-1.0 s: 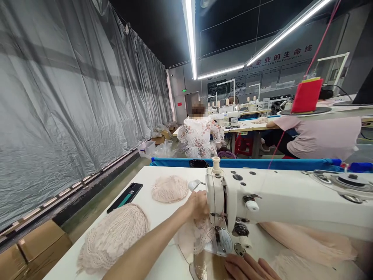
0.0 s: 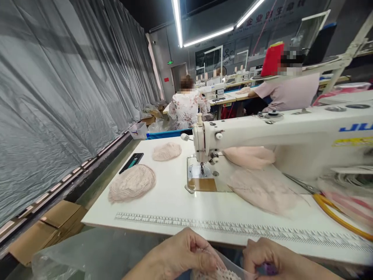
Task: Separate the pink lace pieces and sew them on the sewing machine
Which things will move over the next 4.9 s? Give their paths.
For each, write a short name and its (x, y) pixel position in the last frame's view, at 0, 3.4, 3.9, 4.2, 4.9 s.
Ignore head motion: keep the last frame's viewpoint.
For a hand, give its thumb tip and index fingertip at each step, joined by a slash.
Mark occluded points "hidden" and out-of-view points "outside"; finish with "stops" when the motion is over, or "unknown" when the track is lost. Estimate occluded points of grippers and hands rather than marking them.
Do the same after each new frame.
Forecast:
pink lace piece with mesh lining: (263, 191) outside outside outside outside
right hand: outside (213, 279)/outside unknown

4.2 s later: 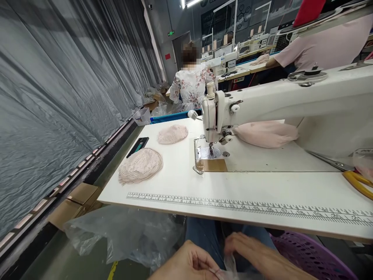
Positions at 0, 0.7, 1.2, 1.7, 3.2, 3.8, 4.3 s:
pink lace piece with mesh lining: (230, 270) (217, 274) outside outside outside outside outside
left hand: outside outside/(209, 277) outside outside outside outside outside
right hand: outside/(222, 266) outside outside outside outside (227, 278)/outside outside/(209, 275)

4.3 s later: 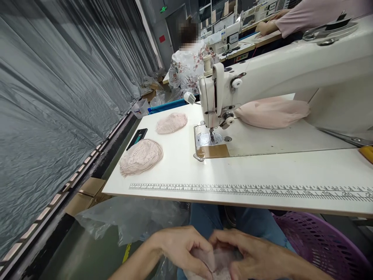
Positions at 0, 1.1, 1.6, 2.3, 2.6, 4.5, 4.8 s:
pink lace piece with mesh lining: (218, 264) (216, 266) (214, 264) (217, 253) (216, 251) (207, 251) (210, 255)
left hand: outside/(212, 276) (208, 279)/(211, 270) (210, 279)/(208, 269) (221, 275)/(208, 266) (212, 268)/(204, 262) (214, 253)/(205, 248) (214, 265)/(204, 257)

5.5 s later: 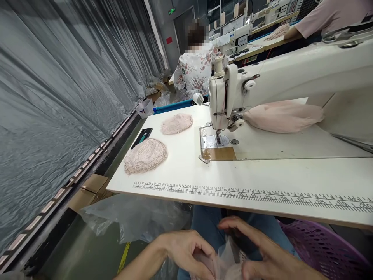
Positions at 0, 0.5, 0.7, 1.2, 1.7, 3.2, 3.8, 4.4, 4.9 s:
pink lace piece with mesh lining: (225, 264) (227, 265) (226, 263) (223, 263) (230, 265) (246, 268) (243, 274) (238, 273) (234, 266)
left hand: outside (223, 277)/(221, 270) (224, 272)/(223, 265) (225, 267)/(223, 262) outside/(224, 268) outside/(237, 273) outside outside/(232, 276) outside/(230, 274)
right hand: (235, 270)/(219, 230) outside/(253, 279) (242, 279)/(247, 275) (237, 277)/(241, 276) outside/(247, 278) outside outside outside outside

